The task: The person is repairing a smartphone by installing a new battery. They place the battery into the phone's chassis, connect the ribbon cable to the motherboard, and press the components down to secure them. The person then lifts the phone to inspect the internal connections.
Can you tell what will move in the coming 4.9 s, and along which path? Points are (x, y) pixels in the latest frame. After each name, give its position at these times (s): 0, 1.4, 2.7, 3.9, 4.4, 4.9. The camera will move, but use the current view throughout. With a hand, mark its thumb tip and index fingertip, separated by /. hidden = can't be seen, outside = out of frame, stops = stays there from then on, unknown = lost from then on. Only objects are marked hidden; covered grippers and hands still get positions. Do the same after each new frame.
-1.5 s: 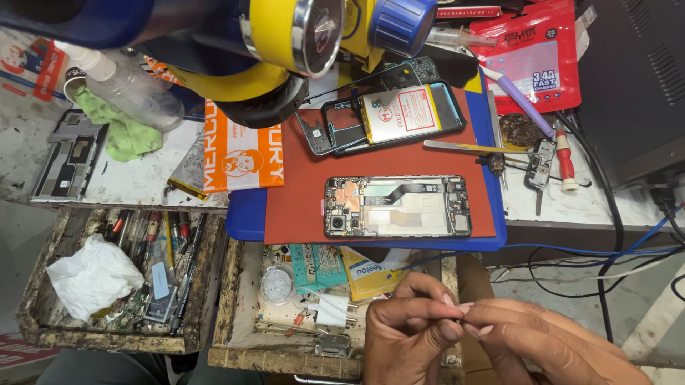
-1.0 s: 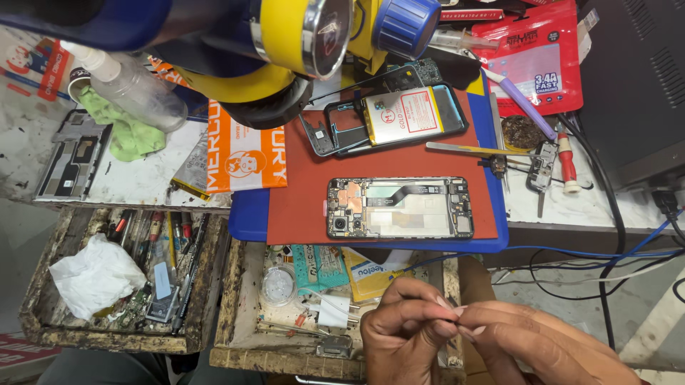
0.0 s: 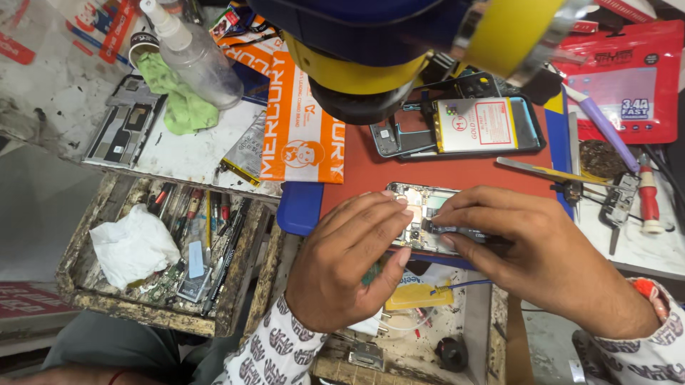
black flex ribbon cable: (462, 231) hidden hidden (501, 238) (501, 245) (502, 244)
left hand: (404, 253)/(408, 212) (395, 257)/(406, 217) (400, 260)/(411, 220) (492, 293)/(499, 237) (483, 289)/(495, 243) (494, 298)/(504, 245)
right hand: (452, 248)/(439, 223) (486, 273)/(434, 224) (482, 263)/(435, 223) (524, 280)/(538, 234) (522, 280)/(536, 239) (519, 278)/(525, 238)

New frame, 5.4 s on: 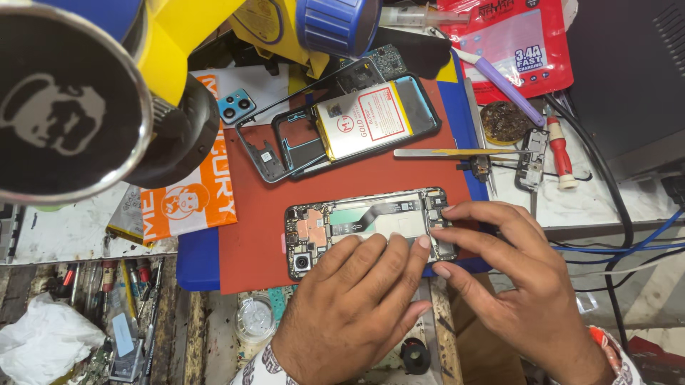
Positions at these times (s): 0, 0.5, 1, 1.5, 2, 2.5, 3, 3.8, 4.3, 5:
black flex ribbon cable: (386, 245) (358, 248) (380, 246) stops
left hand: (426, 304)/(420, 242) (443, 309)/(417, 243) (452, 317)/(434, 267) (436, 323)/(427, 266) (438, 322)/(427, 267) (418, 311)/(425, 270) (415, 302)/(424, 270) (409, 304)/(423, 283) (411, 301)/(423, 283) (413, 307)/(419, 287)
right hand: (440, 271)/(442, 230) (438, 269)/(445, 238) (447, 264)/(451, 231) (444, 271)/(442, 230) (449, 273)/(441, 232) (448, 272)/(438, 235) (465, 289)/(437, 237) (452, 269)/(441, 237) (474, 288)/(440, 246) (469, 300)/(443, 250)

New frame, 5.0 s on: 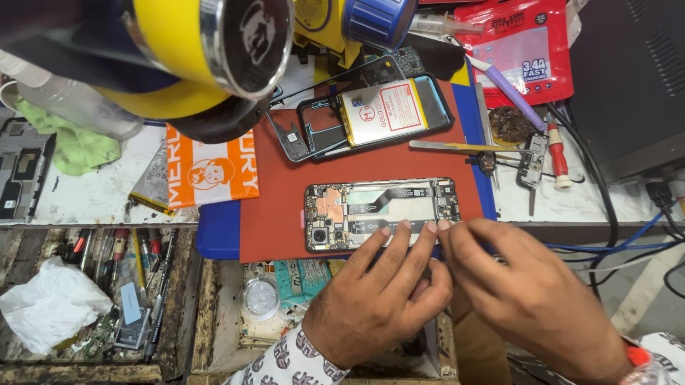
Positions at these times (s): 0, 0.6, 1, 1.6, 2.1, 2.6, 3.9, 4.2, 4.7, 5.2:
right hand: (474, 278)/(452, 231) (453, 253)/(445, 216) (457, 256)/(445, 220) (481, 269)/(450, 218) (476, 266)/(446, 218) (463, 247)/(449, 217) (467, 251)/(459, 215) (455, 258)/(449, 221) (454, 262)/(451, 222) (468, 260)/(456, 220)

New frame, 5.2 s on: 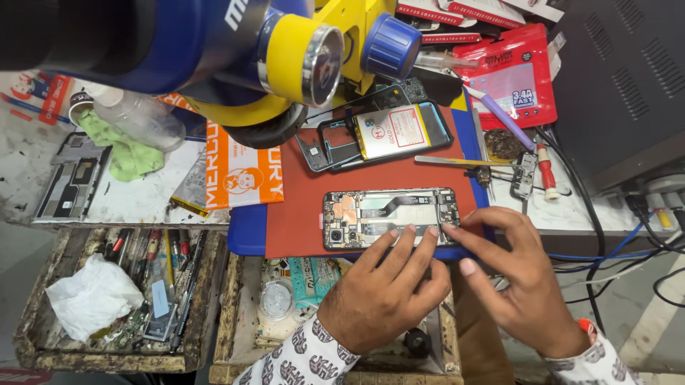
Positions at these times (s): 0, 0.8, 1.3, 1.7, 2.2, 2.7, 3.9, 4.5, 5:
left hand: (430, 281)/(430, 264) (432, 282)/(434, 263) (421, 288)/(422, 268) (348, 236)/(335, 195) (355, 242)/(342, 199) (357, 244)/(342, 200) (356, 247)/(338, 200) (360, 246)/(341, 195) (362, 245)/(343, 197)
right hand: (464, 264)/(452, 228) (452, 266)/(451, 227) (479, 232)/(481, 193) (437, 193)/(430, 173) (425, 196)/(410, 177) (414, 200)/(414, 186) (403, 196)/(397, 192) (395, 196)/(386, 189) (369, 192)/(384, 187)

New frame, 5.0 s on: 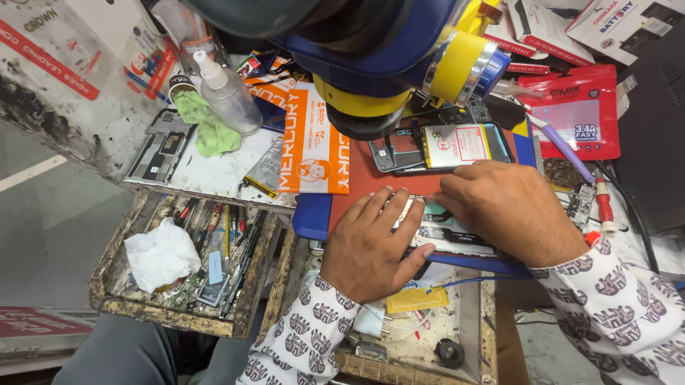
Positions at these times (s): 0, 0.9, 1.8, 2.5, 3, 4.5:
left hand: (430, 249)/(417, 202) (431, 250)/(419, 204) (422, 243)/(409, 195) (421, 246)/(410, 192) (423, 253)/(407, 196) (422, 253)/(405, 182)
right hand: (442, 201)/(457, 199) (472, 215)/(462, 197) (448, 205)/(463, 205) (440, 235)/(432, 202) (439, 239)/(428, 202) (449, 239)/(433, 205)

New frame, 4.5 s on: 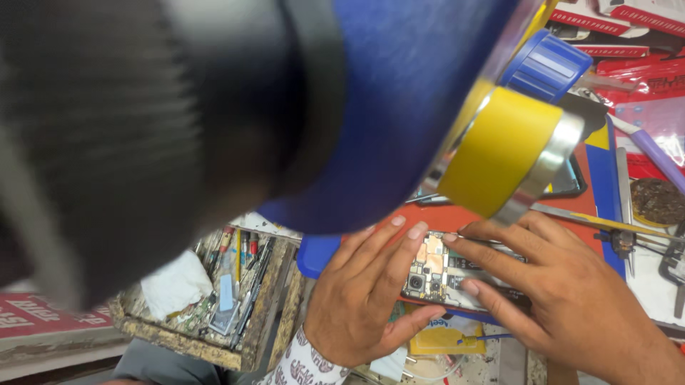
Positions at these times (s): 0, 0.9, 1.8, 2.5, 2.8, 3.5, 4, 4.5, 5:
white phone battery with yellow edges: (505, 168) (505, 168) (505, 168) (505, 168) (505, 168) (506, 167) (507, 160) (525, 158) (531, 260)
left hand: (442, 314)/(418, 231) (441, 306)/(435, 250) (438, 308)/(435, 251) (438, 314)/(428, 253) (438, 314)/(429, 254) (433, 317)/(428, 260) (430, 320)/(422, 250) (428, 317)/(409, 248) (431, 319)/(413, 251)
right hand: (479, 290)/(460, 243) (480, 287)/(457, 241) (506, 241)/(499, 194) (503, 307)/(489, 256) (560, 272)/(555, 223) (520, 199)/(523, 136) (525, 194)/(520, 131) (534, 167)/(534, 149) (546, 263)/(538, 223)

